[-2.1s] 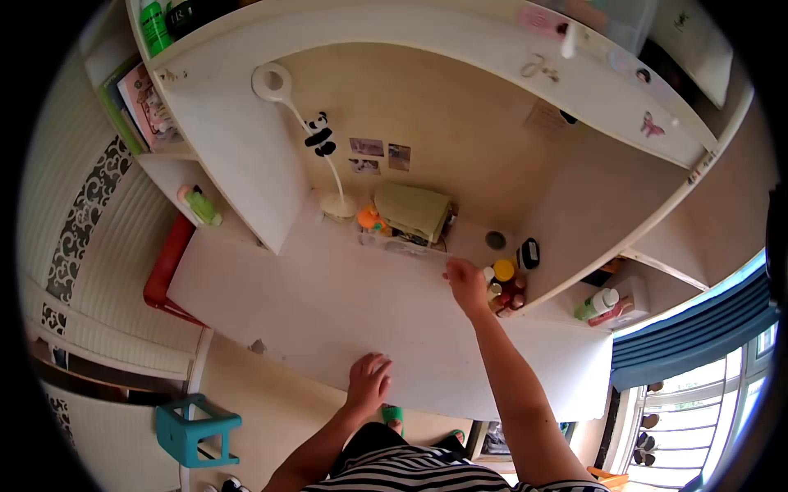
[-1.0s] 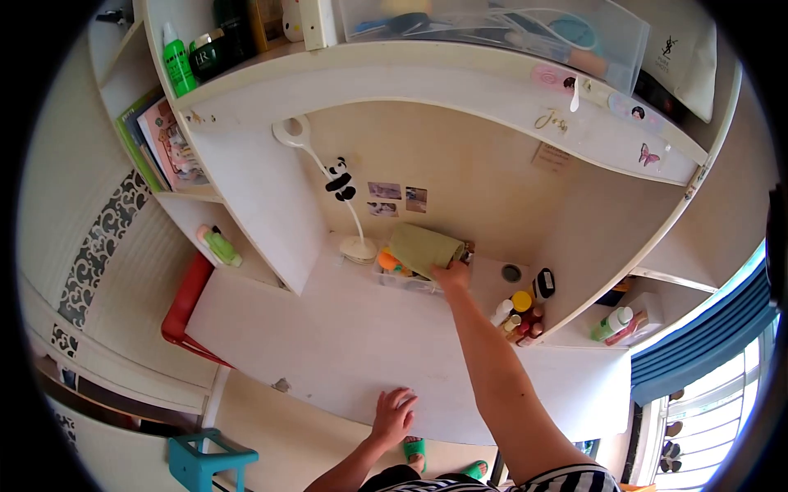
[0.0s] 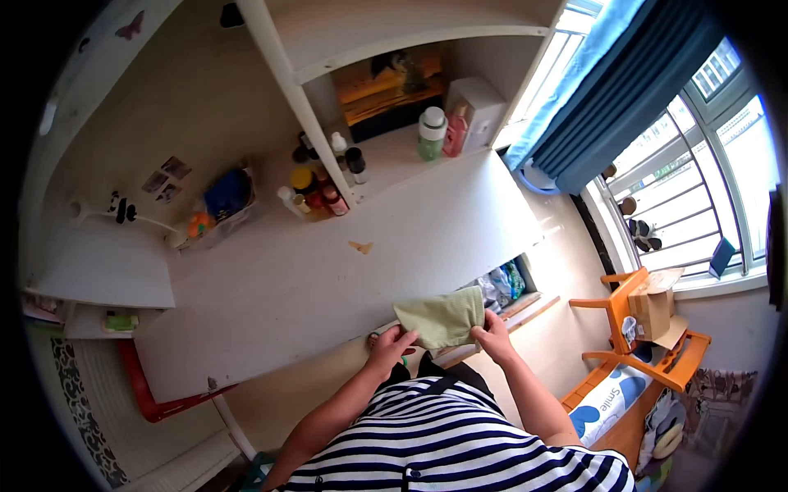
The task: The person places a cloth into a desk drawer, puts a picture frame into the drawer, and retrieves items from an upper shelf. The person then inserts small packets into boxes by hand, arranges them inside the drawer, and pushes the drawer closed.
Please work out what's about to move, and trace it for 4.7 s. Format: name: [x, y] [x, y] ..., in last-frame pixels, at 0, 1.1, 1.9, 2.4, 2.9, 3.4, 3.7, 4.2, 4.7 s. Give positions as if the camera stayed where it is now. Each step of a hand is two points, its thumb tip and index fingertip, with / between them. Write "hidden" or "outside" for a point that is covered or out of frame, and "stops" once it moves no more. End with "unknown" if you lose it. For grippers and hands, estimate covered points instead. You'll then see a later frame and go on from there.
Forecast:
light green cloth: [441, 319] [521, 297] [544, 283] stops
wooden drawer with clothes: [483, 307] [483, 307] [471, 311] [468, 301] [460, 287] stops
left hand: [419, 329]/[420, 326] [455, 323]/[453, 293] [452, 360]/[443, 342] [442, 343]/[433, 307] [429, 320]/[412, 288] [462, 324]/[463, 295] [464, 314]/[457, 286] [453, 324]/[449, 300] [430, 315]/[413, 286]
right hand: [475, 323]/[474, 315] [502, 299]/[491, 280] [514, 321]/[512, 323] [507, 306]/[505, 309] [497, 281]/[496, 284] [483, 299]/[481, 279] [478, 292]/[481, 268] [501, 294]/[499, 283] [504, 285]/[509, 265]

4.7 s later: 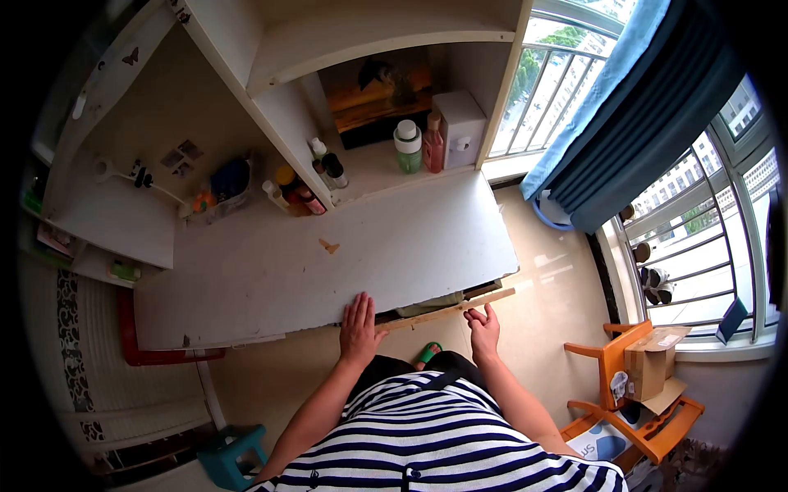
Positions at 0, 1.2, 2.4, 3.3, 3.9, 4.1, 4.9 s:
wooden drawer with clothes: [441, 309] [404, 303] hidden hidden hidden hidden hidden
left hand: [386, 330]/[371, 297] [369, 319]/[365, 298] [226, 422]/[218, 410] [162, 380]/[159, 370] [147, 354]/[140, 341] [152, 346]/[146, 333] [150, 345]/[147, 332]
right hand: [473, 318]/[485, 299] [453, 308]/[455, 291] [209, 395]/[209, 394] [151, 357]/[152, 356] [175, 370]/[176, 368] [199, 365]/[199, 361] [228, 353]/[231, 350]

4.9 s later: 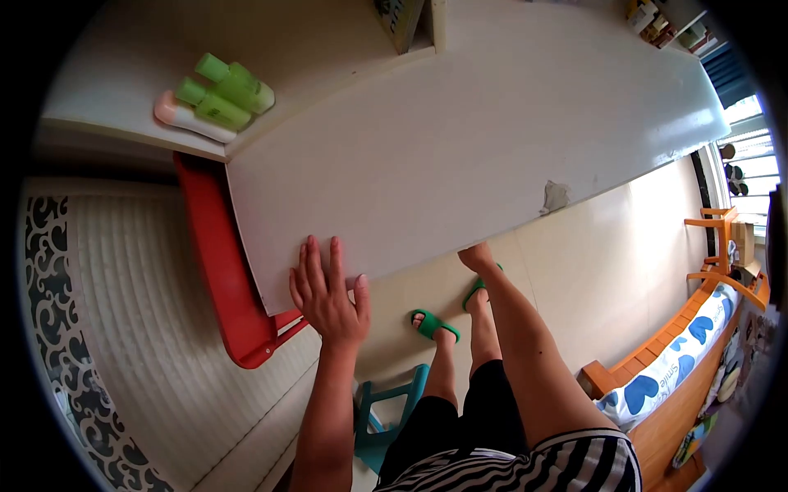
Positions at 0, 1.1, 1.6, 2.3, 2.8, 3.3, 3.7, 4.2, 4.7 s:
white cabinet door: hidden [418, 303] [397, 298] hidden hidden hidden hidden hidden hidden
shallow cream drawer: hidden hidden hidden [395, 287] [404, 288] [409, 314] [416, 343] [416, 352] [411, 350]
left hand: [356, 271]/[332, 236] [408, 334]/[412, 310] [410, 328]/[411, 304] [378, 353]/[363, 332] [334, 333]/[316, 312] [350, 372]/[340, 357] [370, 412]/[363, 402] [391, 418]/[373, 396] [384, 412]/[375, 390]
right hand: [461, 247]/[460, 241] [440, 343]/[430, 341] [437, 245]/[436, 236] [463, 304]/[456, 302] [530, 257]/[530, 239] [534, 306]/[534, 292] [544, 351]/[544, 343] [476, 390]/[482, 362] [448, 376]/[452, 348]

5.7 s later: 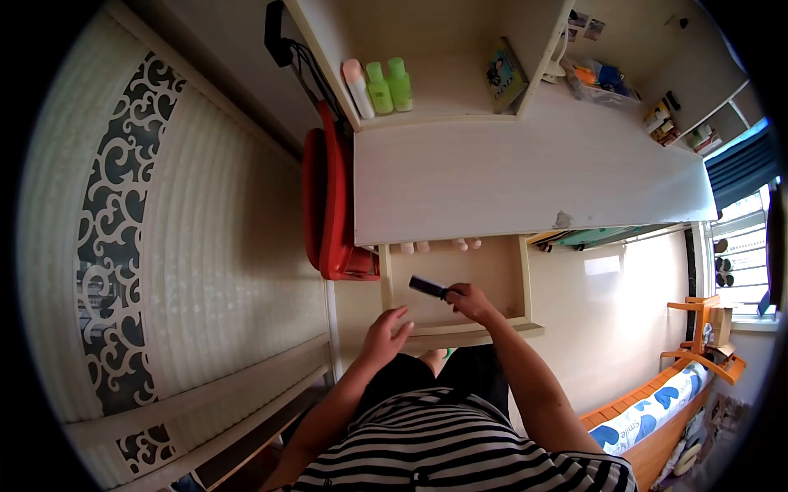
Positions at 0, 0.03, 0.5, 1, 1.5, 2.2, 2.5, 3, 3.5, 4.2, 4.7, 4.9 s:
black hand mirror: [433, 289] [436, 290] [446, 293] [491, 274] [490, 249] [495, 249] stops
left hand: [410, 317]/[403, 299] [410, 313]/[405, 297] [426, 293]/[430, 285] [446, 306]/[446, 298] [429, 317]/[430, 309] [434, 310]/[436, 302] [439, 306]/[441, 298] [474, 294]/[475, 287] [504, 263]/[504, 258] [488, 245]/[483, 219] stops
right hand: [449, 293]/[449, 298] [453, 293]/[448, 300] [463, 299]/[448, 303] [491, 282]/[491, 281] [489, 248]/[488, 250] [499, 273]/[497, 272] [503, 277]/[498, 274] [538, 271]/[532, 270] [560, 218]/[551, 220] [554, 187]/[547, 196] [539, 140]/[532, 142] [513, 113]/[510, 113]

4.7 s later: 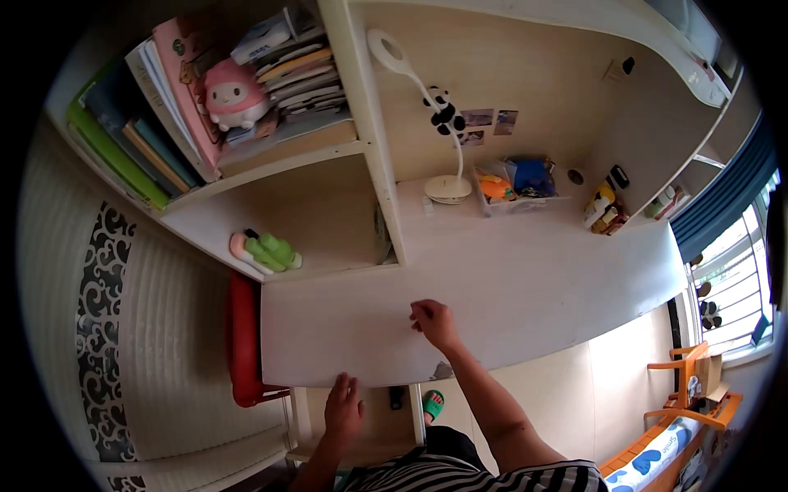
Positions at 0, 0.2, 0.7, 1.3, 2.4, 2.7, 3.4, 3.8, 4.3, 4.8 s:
shallow cream drawer: [361, 426] [361, 426] [361, 426] [361, 426] [361, 426] [361, 426] [361, 426] [348, 413] stops
green picture frame: [382, 234] [382, 234] [382, 222] [372, 263] [354, 421] [356, 425] [354, 423] [337, 432] stops
left hand: [363, 400]/[356, 377] [363, 399]/[355, 377] [362, 401]/[354, 378] [361, 402]/[354, 379] [341, 420]/[343, 415] [344, 423]/[343, 417] [349, 424]/[345, 421] [321, 450]/[319, 438] [316, 460]/[318, 451] [317, 457]/[320, 452]
right hand: [413, 299]/[410, 299] [386, 273]/[390, 267] [377, 245]/[379, 261] [384, 289]/[382, 301] [384, 416]/[397, 416] [390, 425]/[394, 423] [394, 418]/[401, 418] [365, 450]/[372, 435] [367, 466]/[370, 449] [369, 458]/[370, 448]

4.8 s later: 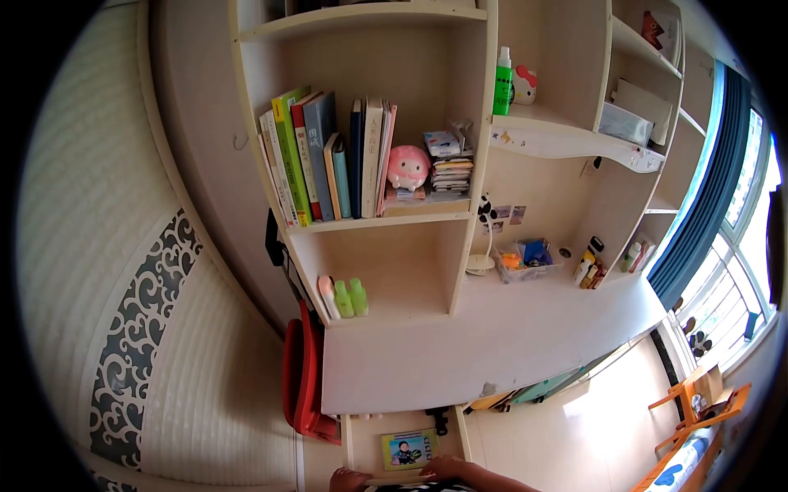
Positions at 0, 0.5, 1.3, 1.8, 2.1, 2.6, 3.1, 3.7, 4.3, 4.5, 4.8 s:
shallow cream drawer: [404, 445] [401, 440] [403, 428] stops
left hand: [372, 483]/[373, 479] [368, 472]/[370, 468] [422, 443]/[422, 436] [430, 428]/[428, 420] [407, 431]/[407, 424] [386, 434]/[388, 429] [392, 440]/[393, 430] [390, 440]/[391, 430] [410, 386]/[414, 378] [411, 363]/[415, 354] [425, 278]/[422, 252]
right hand: [424, 479]/[421, 473] [425, 469]/[422, 460] [486, 306]/[484, 284] [473, 189]/[465, 151] [450, 180]/[427, 130] [451, 190]/[427, 141] [450, 173]/[428, 144] [441, 158]/[432, 140] [446, 151]/[445, 146] stops

